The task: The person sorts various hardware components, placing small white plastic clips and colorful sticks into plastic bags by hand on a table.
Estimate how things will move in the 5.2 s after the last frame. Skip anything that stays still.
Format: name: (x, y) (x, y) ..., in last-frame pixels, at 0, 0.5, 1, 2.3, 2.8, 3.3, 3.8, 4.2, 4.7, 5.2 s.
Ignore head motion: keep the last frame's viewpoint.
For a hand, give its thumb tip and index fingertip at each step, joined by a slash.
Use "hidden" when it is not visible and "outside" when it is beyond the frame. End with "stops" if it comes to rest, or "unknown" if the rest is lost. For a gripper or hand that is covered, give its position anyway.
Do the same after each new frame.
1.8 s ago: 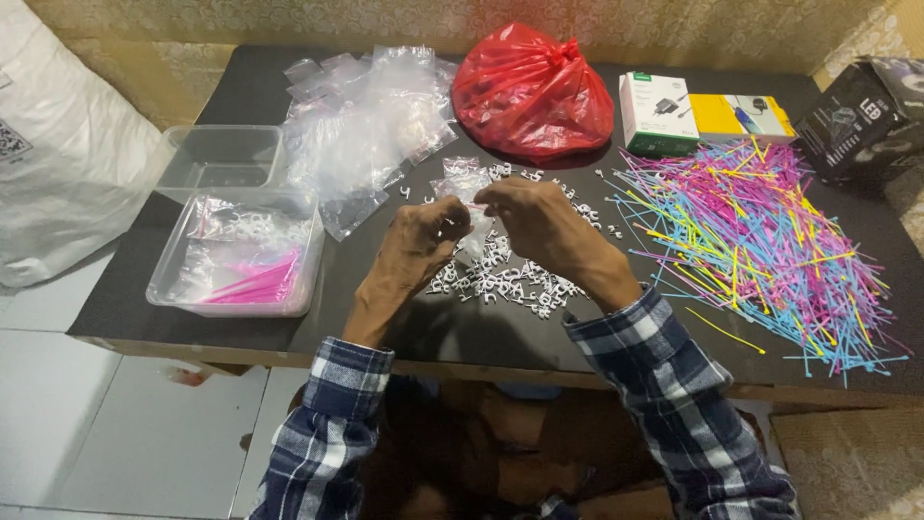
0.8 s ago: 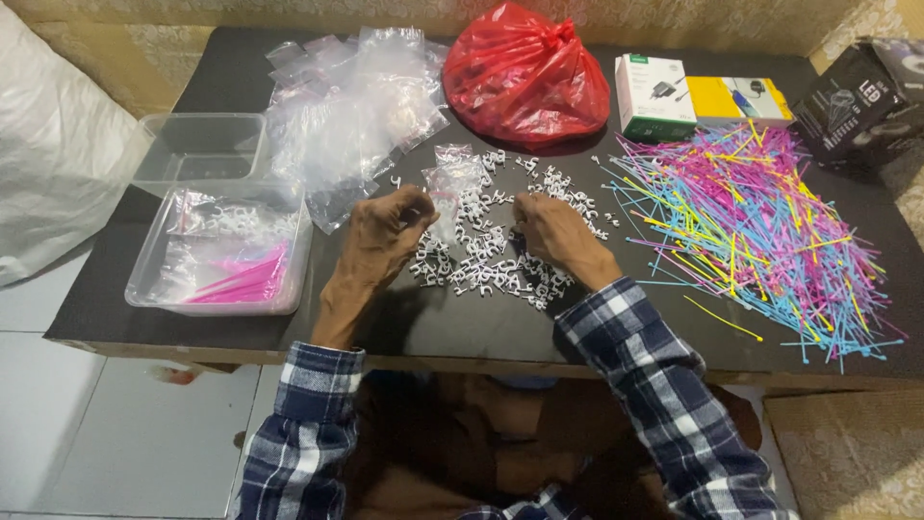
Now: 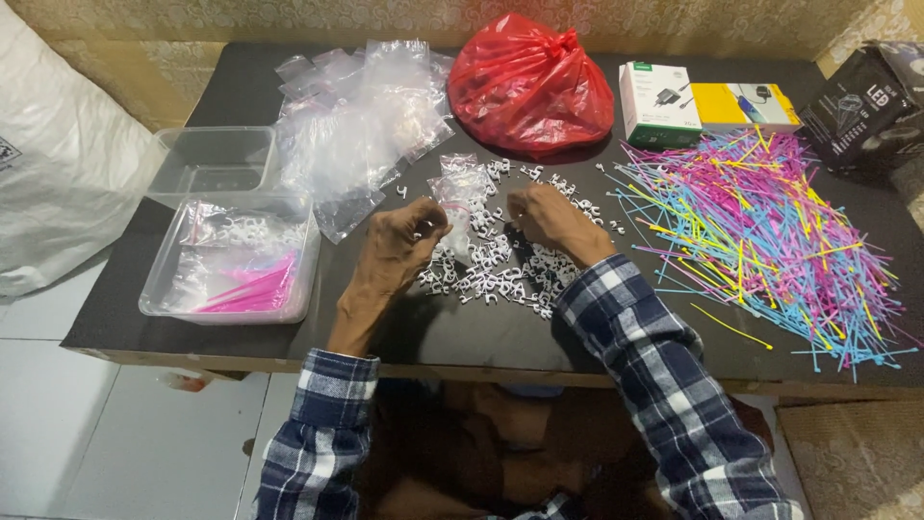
small white plastic clip: hidden hidden hidden hidden hidden hidden (506, 203) (460, 205) hidden hidden
right hand: (521, 224)/(517, 218) (487, 201)/(487, 189) (490, 224)/(480, 209) (505, 221)/(503, 216) (509, 220)/(502, 215) (495, 212)/(492, 206) (506, 210)/(506, 203) (466, 212)/(457, 196) (475, 209)/(451, 198) (464, 215)/(468, 182)

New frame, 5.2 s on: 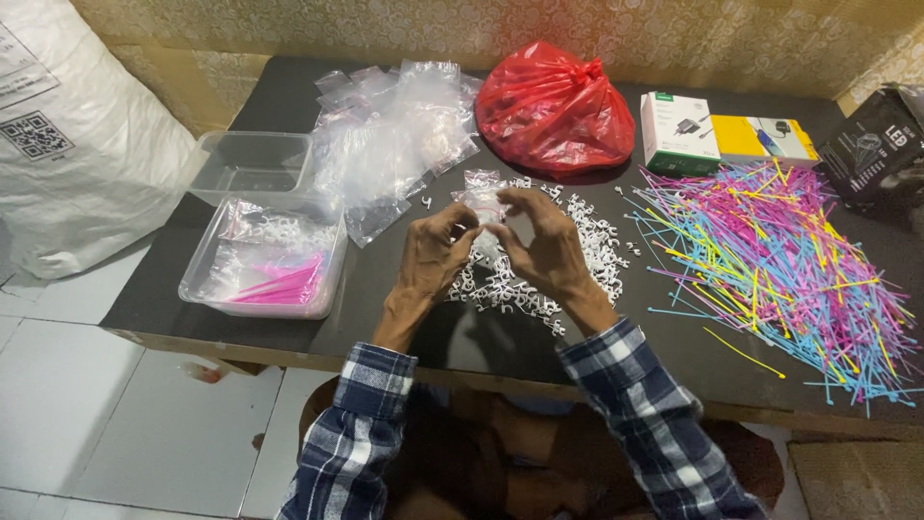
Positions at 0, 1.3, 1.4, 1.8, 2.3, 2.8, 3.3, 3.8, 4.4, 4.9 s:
small zip bag of white clips: (485, 231) (464, 228) (464, 227) (458, 226) (454, 224) (449, 226) (440, 231) (356, 221) (292, 231) (283, 229)
left hand: (478, 231)/(478, 229) (469, 252)/(459, 241) (468, 252)/(459, 241) (468, 253)/(460, 241) (471, 257)/(459, 243) (461, 241)/(456, 238) (449, 232)/(455, 233) (390, 228)/(378, 223) (307, 242)/(286, 239) (290, 236)/(269, 237)
right hand: (488, 227)/(494, 196) (474, 256)/(474, 230) (478, 257)/(476, 231) (474, 261)/(472, 235) (473, 257)/(471, 234) (469, 257)/(472, 231) (463, 242)/(464, 223) (389, 224)/(380, 204) (330, 216)/(324, 203) (326, 219)/(319, 211)

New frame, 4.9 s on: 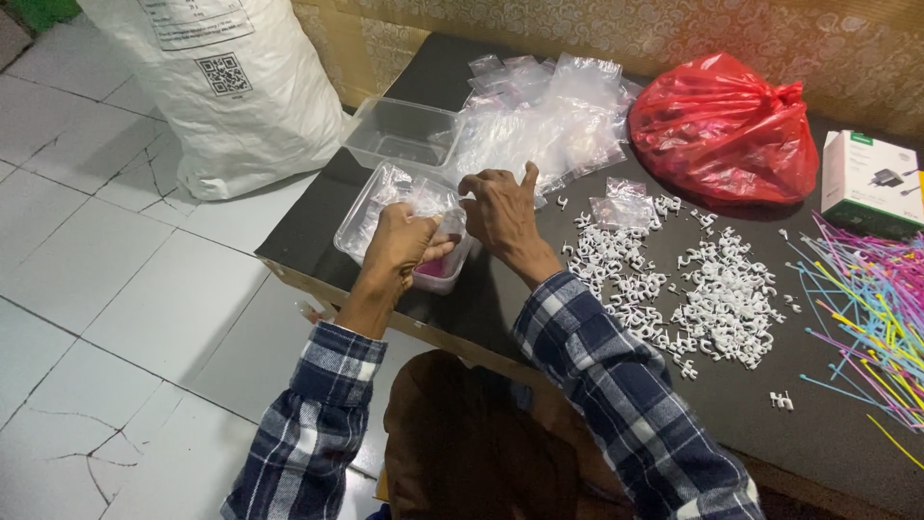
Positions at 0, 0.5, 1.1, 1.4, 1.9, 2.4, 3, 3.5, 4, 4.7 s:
small zip bag of white clips: (430, 207) (425, 205) (412, 201) stops
empty clear plastic bag: hidden hidden hidden hidden (500, 200) (530, 205) (585, 219) (662, 199) (714, 223) (795, 273)
left hand: (442, 217)/(414, 211) (442, 226)/(421, 217) (511, 235)/(523, 217) (502, 234)/(511, 211) (503, 231)/(508, 207) (508, 229)/(503, 205) (541, 214)/(551, 222) (634, 213)/(642, 214) (720, 281)/(727, 259) (781, 279)/(779, 284)
right hand: (468, 205)/(462, 196) (470, 200)/(466, 206) (511, 223)/(509, 176) (512, 217)/(513, 195) (512, 208)/(516, 201) (545, 205)/(562, 170) (615, 234)/(629, 191) (698, 234)/(671, 225) (741, 256)/(737, 261) (820, 298)/(828, 290)

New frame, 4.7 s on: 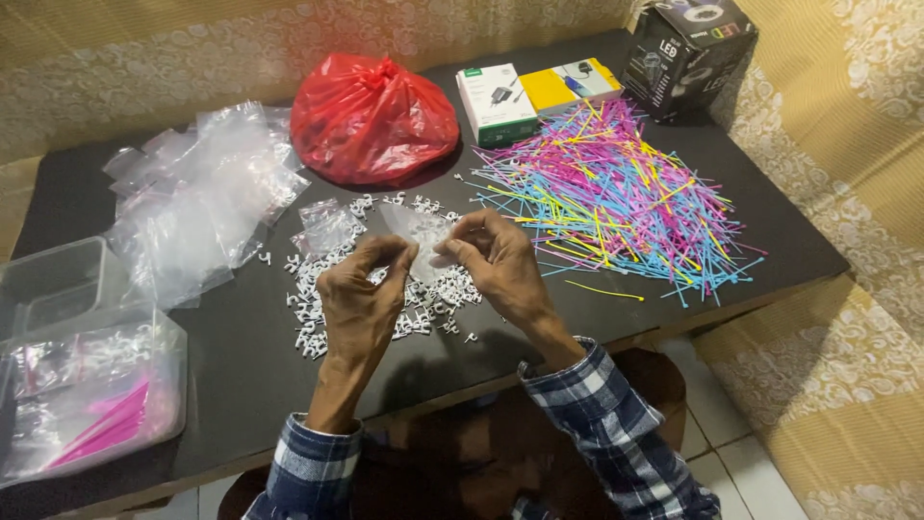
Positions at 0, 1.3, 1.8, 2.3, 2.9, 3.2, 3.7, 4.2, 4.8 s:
empty clear plastic bag: (420, 237) (449, 300) (452, 307) (446, 304) (467, 280) (467, 282) (461, 288) (457, 288) (451, 286)
left hand: (414, 248)/(415, 253) (439, 324)/(429, 325) (437, 325)/(420, 326) (435, 311)/(423, 311) (462, 293)/(442, 299) (465, 295)/(440, 301) (457, 300)/(436, 303) (455, 299)/(433, 303) (449, 296)/(429, 299)
right hand: (448, 245)/(448, 236) (468, 330)/(473, 297) (490, 292)/(487, 290) (509, 289)/(487, 260) (632, 265)/(627, 254) (629, 259)/(630, 254) (608, 270)/(609, 255) (632, 249)/(628, 249) (626, 225)/(623, 219)

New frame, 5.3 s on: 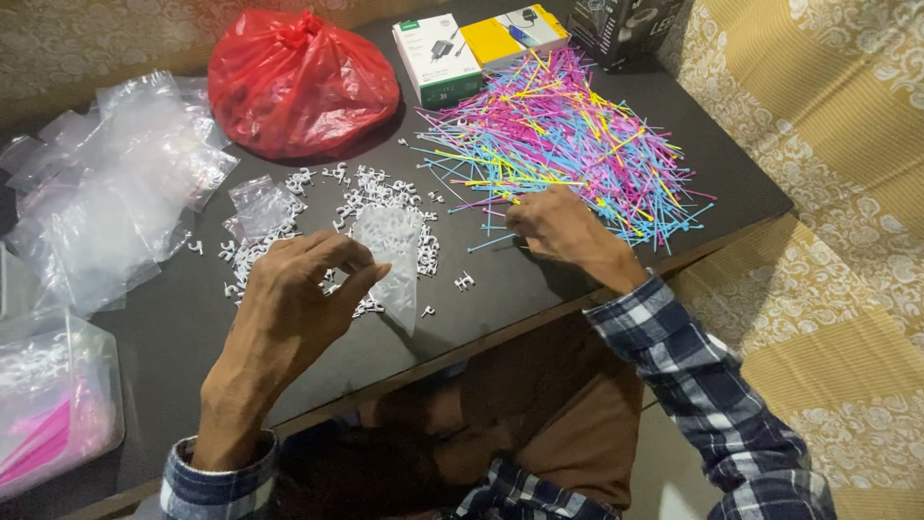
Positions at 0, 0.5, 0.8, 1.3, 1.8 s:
empty clear plastic bag: (390, 260) (378, 262) (376, 262) (367, 265) (363, 261)
few thin colored plastic sticks: (511, 214) (509, 222) (506, 218) (488, 207) (513, 184)
left hand: (388, 269)/(364, 277) (379, 271)/(350, 281) (374, 271)/(349, 282) (370, 274)/(344, 284) (357, 268)/(350, 274)
right hand: (526, 237)/(513, 229) (520, 212)/(502, 209) (525, 217)/(525, 235) (503, 223)/(513, 219) (525, 186)/(515, 176)

